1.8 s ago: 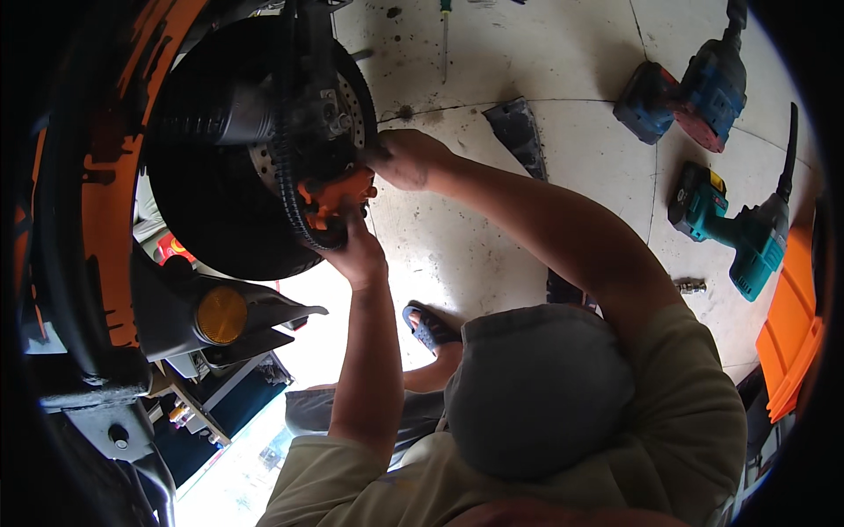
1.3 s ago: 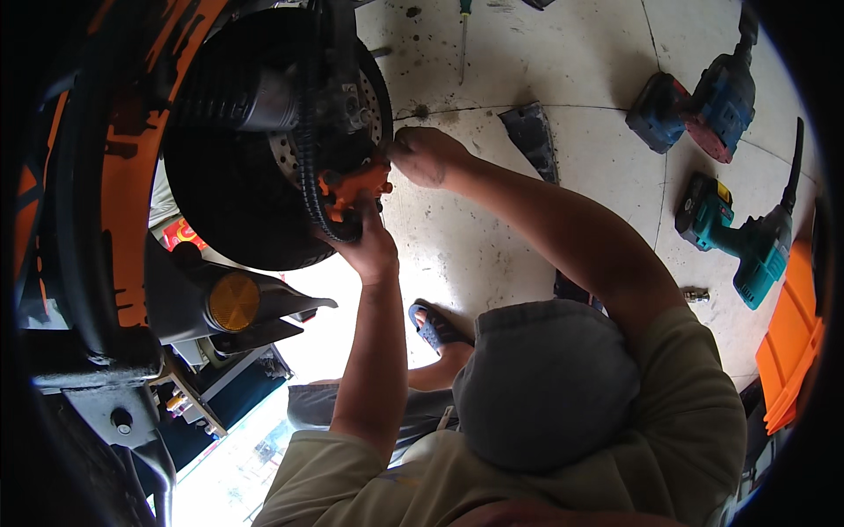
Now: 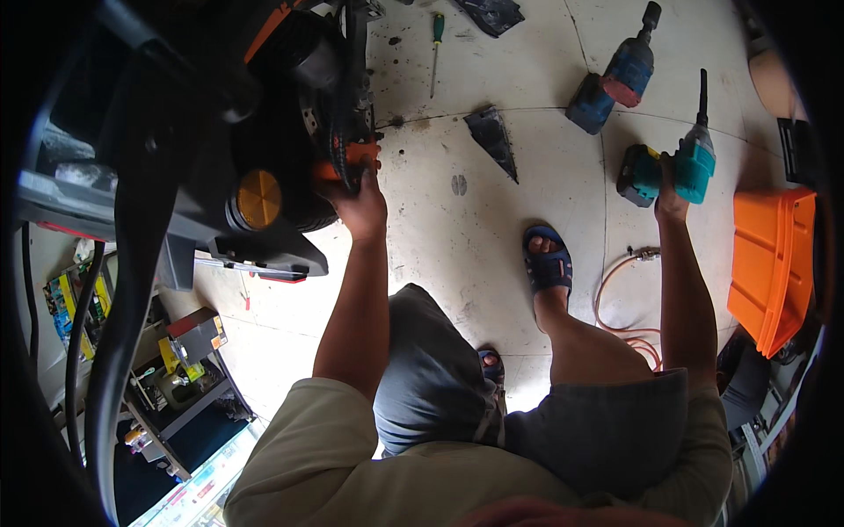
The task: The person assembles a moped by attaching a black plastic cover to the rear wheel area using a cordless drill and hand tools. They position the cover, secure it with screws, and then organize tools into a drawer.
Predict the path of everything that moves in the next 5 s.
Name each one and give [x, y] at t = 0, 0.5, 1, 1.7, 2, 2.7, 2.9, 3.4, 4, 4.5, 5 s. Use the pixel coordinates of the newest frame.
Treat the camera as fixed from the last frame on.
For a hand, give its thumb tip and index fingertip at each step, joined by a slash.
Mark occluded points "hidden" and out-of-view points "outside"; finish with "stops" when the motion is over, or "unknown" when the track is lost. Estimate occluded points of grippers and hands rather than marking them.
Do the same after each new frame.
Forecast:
teal cordless impact wrench: [678, 171] [639, 239] [526, 184] [508, 153] [507, 146] [511, 171] [512, 167] [507, 169] [521, 155] [514, 162] [504, 157]
left hand: [369, 162]/[328, 160] [354, 158]/[313, 140] [351, 162]/[313, 133] [347, 162]/[315, 133] [350, 161]/[315, 128] [343, 162]/[307, 126] [342, 164]/[306, 128] [348, 162]/[314, 125] [345, 163]/[307, 127] [349, 168]/[314, 127] [349, 166]/[319, 128]
right hand: [662, 157]/[676, 146] [624, 239]/[621, 230] [521, 195]/[524, 192] [505, 176]/[499, 175] [511, 166]/[486, 159] [488, 171]/[492, 173] [484, 172]/[490, 174] [483, 173]/[489, 175] [498, 167]/[495, 163] [499, 177]/[500, 175] [501, 170]/[493, 166]

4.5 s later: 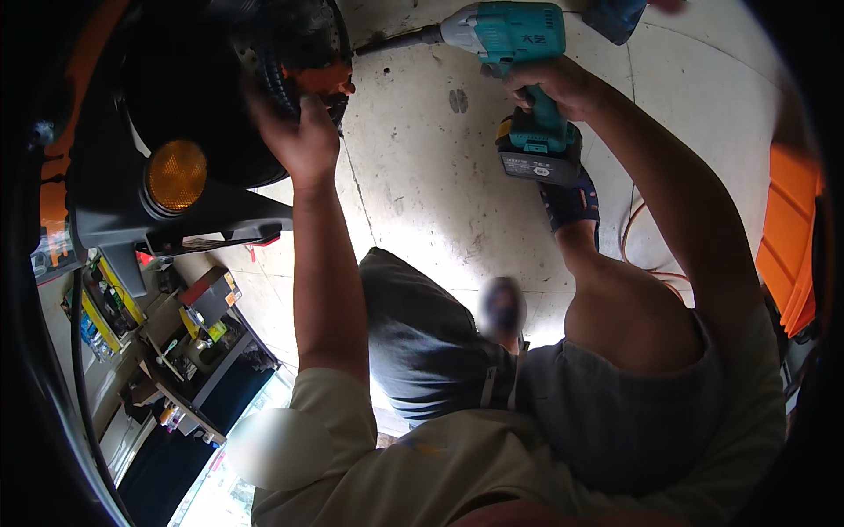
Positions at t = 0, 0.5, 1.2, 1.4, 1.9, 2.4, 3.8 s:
teal cordless impact wrench: [525, 66] [510, 59] [510, 51] [507, 49] [586, 85] [782, 174] [775, 113]
left hand: [310, 95]/[262, 58] [310, 93]/[266, 58] [311, 92]/[262, 64] [311, 94]/[259, 66] [315, 90]/[259, 66] [306, 93]/[254, 71] [287, 31]/[287, 45]
right hand: [507, 88]/[509, 87] [509, 80]/[498, 76] [502, 71]/[491, 69] [501, 73]/[493, 70] [584, 105]/[577, 97] [764, 140]/[770, 132] [455, 66]/[440, 25]

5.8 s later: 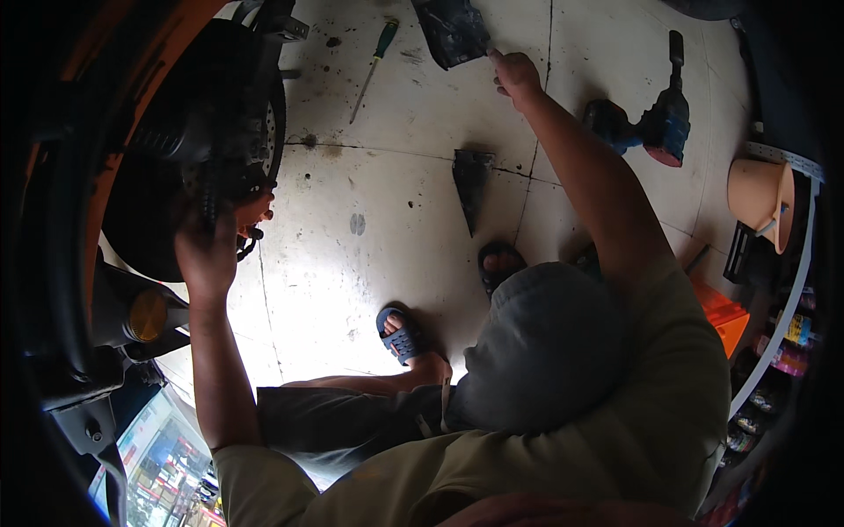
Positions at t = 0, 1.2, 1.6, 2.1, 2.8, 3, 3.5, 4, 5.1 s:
long black plastic cover: [451, 29] [399, 139] [359, 218] [357, 242] [359, 254] [347, 232] [387, 178] [385, 163] [338, 105]
left hand: [228, 202]/[222, 192] [424, 175]/[424, 172] [331, 295]/[328, 286] [304, 289]/[305, 268] [292, 296]/[301, 258] [264, 220]/[296, 192] [274, 228]/[284, 214] [333, 252]/[331, 233] [354, 216]/[337, 200]
right hand: [494, 61]/[498, 75] [376, 169]/[397, 147] [482, 130]/[486, 118] [474, 161]/[476, 144] [414, 229]/[384, 165] [404, 262]/[363, 188] [405, 123]/[398, 115] [372, 82]/[396, 46] [358, 7]/[332, 31]

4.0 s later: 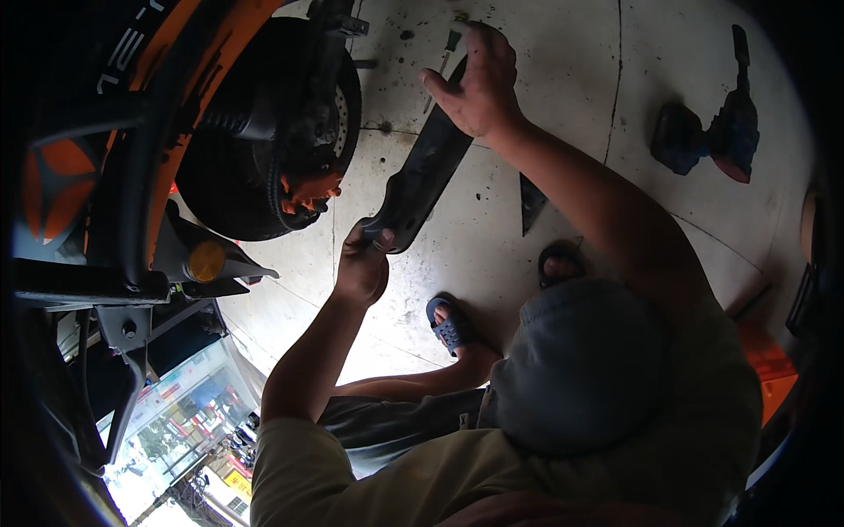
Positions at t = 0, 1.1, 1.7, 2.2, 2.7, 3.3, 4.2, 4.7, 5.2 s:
long black plastic cover: [433, 155] [407, 107] [382, 115] [366, 126] [398, 136] [369, 135] [319, 134] [310, 122] [307, 121]
left hand: [385, 234]/[385, 217] [406, 203]/[391, 186] [335, 162]/[324, 153] [339, 182]/[314, 181] [349, 180]/[334, 172] [340, 183]/[341, 172] [317, 168]/[308, 159] [319, 170]/[285, 159] [315, 167]/[273, 158]
right hand: [423, 78]/[446, 44] [403, 9]/[388, 30] outside/[364, 12] [330, 29]/[343, 25] [365, 20]/[349, 37] [345, 28]/[362, 28] [317, 57]/[357, 32] [324, 69]/[376, 40] [322, 68]/[368, 41]

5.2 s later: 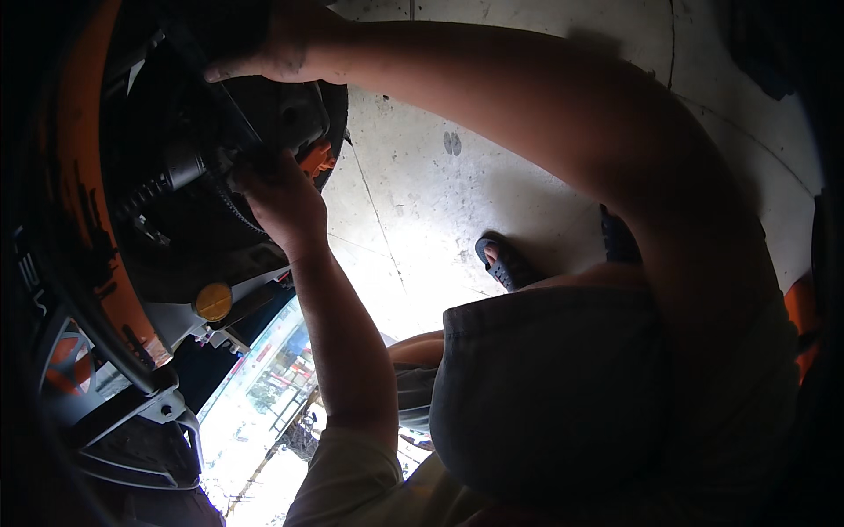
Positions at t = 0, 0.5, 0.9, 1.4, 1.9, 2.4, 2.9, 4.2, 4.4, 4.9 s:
long black plastic cover: [264, 103] [263, 113] [258, 116] [253, 123] [250, 63] [262, 91] [256, 99] [242, 110] [240, 113] [238, 74]
left hand: [288, 153]/[244, 160] [274, 162]/[248, 172] [266, 173]/[250, 179] [264, 171]/[242, 182] [286, 155]/[253, 168] [267, 152]/[249, 155] [258, 175]/[256, 159] [272, 165]/[229, 154] [276, 165]/[233, 162] [273, 155]/[230, 150]
right hand: [211, 73]/outside [209, 62]/outside [218, 63]/[290, 14] [225, 61]/[306, 0] [212, 68]/[230, 17] [207, 43]/[237, 18] [193, 75]/[242, 3] [188, 75]/outside [192, 74]/outside [207, 90]/outside

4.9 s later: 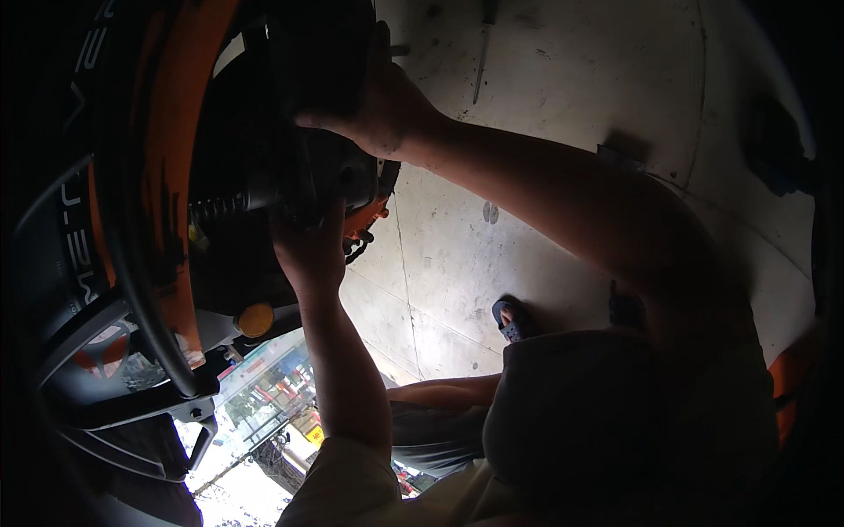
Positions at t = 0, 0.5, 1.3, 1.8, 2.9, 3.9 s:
long black plastic cover: [319, 112] [336, 115] stops
left hand: [340, 199]/[296, 182] [345, 265]/[278, 245] [446, 225]/[446, 210] [471, 216]/[453, 201] [478, 244]/[426, 215] [442, 251]/[481, 250]
right hand: [293, 123]/[324, 34] [423, 4]/[435, 10] [665, 355]/[667, 337] [630, 382]/[634, 378] [669, 302]/[676, 305] [480, 261]/[487, 249]

